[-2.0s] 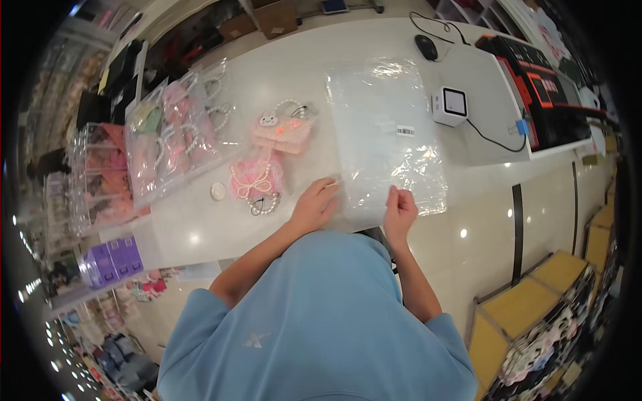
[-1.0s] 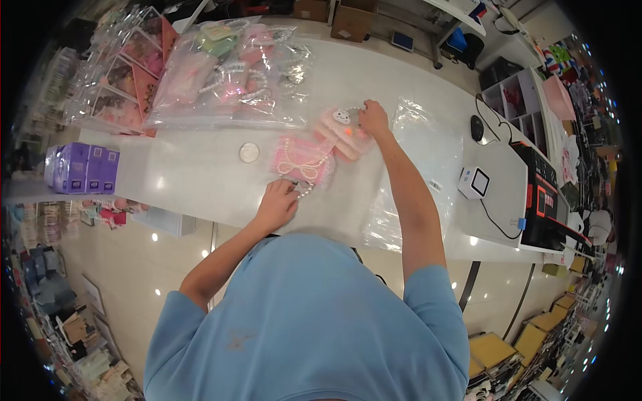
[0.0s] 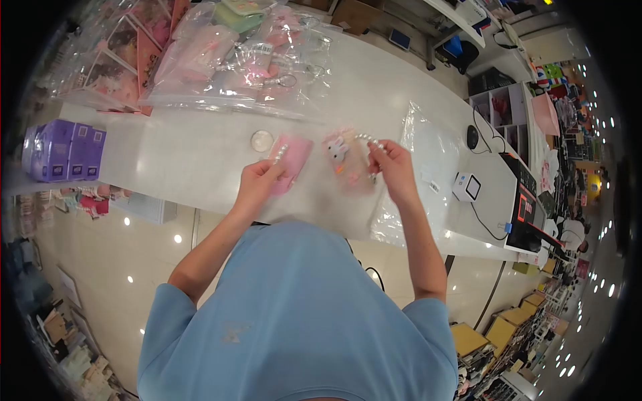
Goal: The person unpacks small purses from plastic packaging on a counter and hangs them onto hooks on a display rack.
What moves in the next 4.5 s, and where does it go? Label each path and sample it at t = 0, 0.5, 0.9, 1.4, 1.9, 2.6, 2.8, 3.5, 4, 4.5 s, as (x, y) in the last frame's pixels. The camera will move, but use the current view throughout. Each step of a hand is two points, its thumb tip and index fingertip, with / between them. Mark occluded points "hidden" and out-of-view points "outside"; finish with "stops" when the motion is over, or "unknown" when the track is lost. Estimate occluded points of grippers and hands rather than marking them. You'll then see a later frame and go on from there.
pink purse with pearl bow: (290, 160) (278, 166) (274, 173) (287, 198) (295, 196) (313, 268) (298, 280) (204, 359) (168, 366) (104, 343)
peach bunny purse: (346, 158) (303, 162) (300, 166) (300, 175) (309, 165) (283, 244) (263, 263) (179, 356) (154, 362) (93, 334)
left hand: (284, 164)/(289, 175) (293, 185)/(301, 176) (286, 197)/(296, 195) (288, 170)/(307, 147) (297, 181)/(303, 174) (302, 267)/(301, 264) (286, 283)/(284, 280) (194, 365)/(191, 365) (161, 367)/(160, 368) (98, 342)/(96, 343)
right hand: (372, 145)/(368, 149) (313, 155)/(309, 158) (306, 167)/(305, 163) (284, 188)/(305, 161) (307, 182)/(312, 170) (307, 254)/(306, 249) (288, 269)/(286, 265) (191, 361)/(185, 362) (158, 364)/(153, 365) (96, 337)/(92, 337)

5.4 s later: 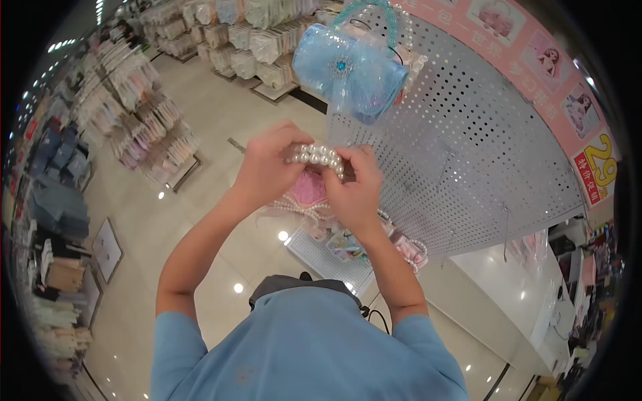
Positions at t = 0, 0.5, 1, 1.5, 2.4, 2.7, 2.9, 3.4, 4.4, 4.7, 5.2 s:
pink purse with pearl bow: (306, 194) (305, 128) (338, 149) (339, 148) (335, 143) (335, 143) (335, 143) (335, 143) hidden hidden hidden
peach bunny purse: hidden hidden hidden (360, 127) (368, 142) (372, 147) (374, 151) (374, 151) hidden hidden hidden
left hand: (302, 156)/(309, 142) (317, 109)/(314, 99) (333, 113)/(338, 97) (314, 115)/(324, 99) (284, 128)/(301, 123) (279, 220)/(283, 226) (285, 240)/(288, 243) (326, 335)/(330, 335) (431, 393)/(430, 392) (450, 382)/(450, 383) (495, 368)/(495, 368)
right hand: (329, 167)/(334, 155) (342, 133)/(349, 124) (394, 158)/(400, 148) (391, 183)/(410, 179) (383, 201)/(391, 189) (299, 224)/(313, 222) (277, 235)/(286, 234) (324, 349)/(329, 344) (447, 385)/(438, 387) (468, 376)/(463, 375) (505, 362)/(501, 364)

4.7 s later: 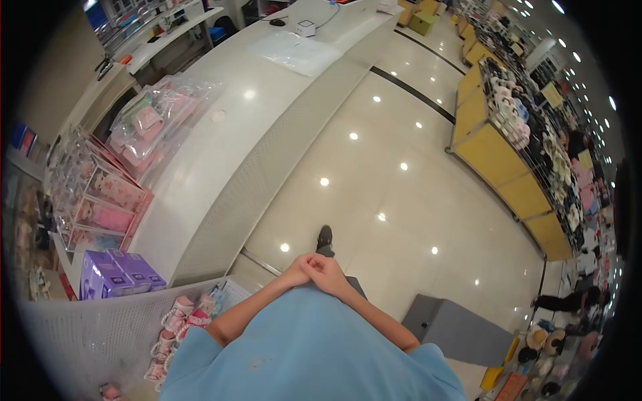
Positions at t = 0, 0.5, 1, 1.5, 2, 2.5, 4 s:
clear plastic packaging bag: (155, 122) (155, 122) (155, 122) (155, 122) (154, 127) (158, 128) (233, 80)
light pink pearl-handled purse: (146, 120) (146, 120) (146, 120) (146, 120) (146, 120) (152, 118) (226, 63)
green pearl-handled purse: (136, 108) (136, 108) (136, 108) (136, 108) (136, 108) (138, 108) (196, 53)
left hand: (322, 268)/(325, 264) (324, 170)/(324, 167) (299, 127)/(298, 126) (223, 105)/(223, 105) (144, 150)/(132, 159) (155, 148)/(154, 150) (203, 75)/(208, 74)
right hand: (303, 264)/(306, 265) (312, 159)/(314, 166) (295, 117)/(296, 121) (263, 100)/(266, 104) (215, 91)/(214, 92) (193, 92)/(192, 94) (277, 43)/(276, 41)

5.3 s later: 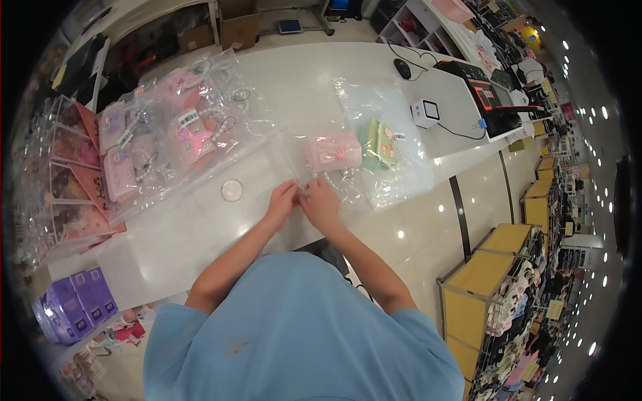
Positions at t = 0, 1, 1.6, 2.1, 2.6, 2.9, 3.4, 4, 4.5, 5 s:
left hand: (296, 185)/(302, 182) (301, 188)/(307, 189) (302, 190)/(307, 192) (303, 190)/(307, 196) (291, 195)/(292, 200) (300, 181)/(289, 178) (287, 167)/(283, 173) (289, 172)/(281, 165) (309, 207)/(311, 202) (280, 170)/(287, 166)
right hand: (302, 195)/(309, 187) (306, 195)/(307, 192) (307, 193)/(311, 194) (307, 194)/(310, 194) (360, 159)/(363, 162) (338, 174)/(341, 173) (316, 157)/(318, 154) (333, 161)/(337, 161) (331, 153)/(335, 154) (315, 159)/(327, 156)

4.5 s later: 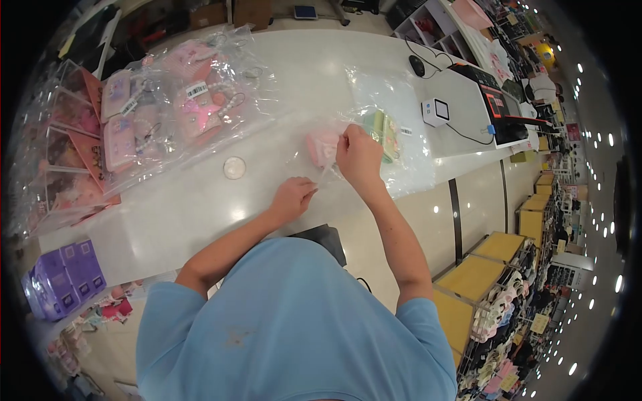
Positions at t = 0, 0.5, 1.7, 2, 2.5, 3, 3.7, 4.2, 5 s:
clear plastic packaging bag: (346, 152) (351, 148) (354, 147) (354, 146) (372, 146) (375, 112) (371, 70) (422, 55) (465, 85)
light pink pearl-handled purse: (325, 146) (325, 146) (325, 146) (315, 144) (315, 148) (311, 142) (303, 143) stops
green pearl-handled purse: (383, 136) (383, 136) (383, 136) (374, 138) (376, 143) (367, 120) (356, 101) (350, 92) (350, 92)
left hand: (313, 191)/(316, 187) (287, 150)/(295, 147) (320, 100)/(322, 94) (362, 99)/(355, 94) (361, 90)/(357, 93) (338, 51)/(333, 57) (331, 9)/(329, 15) outside (415, 12)/(416, 16)
right hand: (343, 139)/(347, 139) (326, 143)/(338, 141) (414, 156)/(415, 154) (403, 149)/(403, 150) (422, 139)/(419, 140) (426, 89)/(424, 89) (425, 36)/(425, 37) (479, 45)/(479, 43) (515, 84)/(509, 76)

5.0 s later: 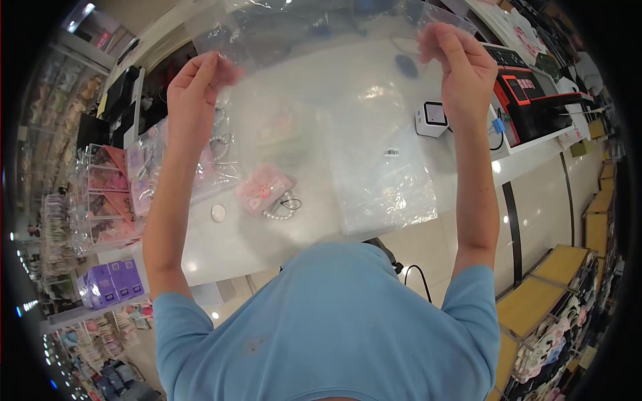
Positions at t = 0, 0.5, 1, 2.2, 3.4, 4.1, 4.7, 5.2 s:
clear plastic packaging bag: (326, 90) (337, 93) (336, 99) (373, 159) (373, 160) (371, 153) stops
light pink pearl-handled purse: (264, 188) (264, 188) (264, 188) (264, 188) (264, 188) (264, 188) (259, 184) (275, 203)
green pearl-handled purse: (281, 128) (281, 128) (281, 128) (281, 128) (281, 128) (281, 128) (275, 137) (267, 147)
left hand: (206, 61)/(219, 58) (219, 68)/(233, 70) (241, 46)/(249, 48) (356, 203)/(348, 195) (348, 221)/(343, 210) (292, 215)/(286, 203) (285, 208)/(282, 204) (255, 201)/(252, 196)
right hand: (447, 34)/(432, 25) (475, 43)/(455, 28) (406, 126)/(402, 129) (425, 192)/(427, 189) (429, 195)/(433, 193) (339, 124)/(343, 113) (276, 120)/(287, 108) (272, 129)/(267, 122)

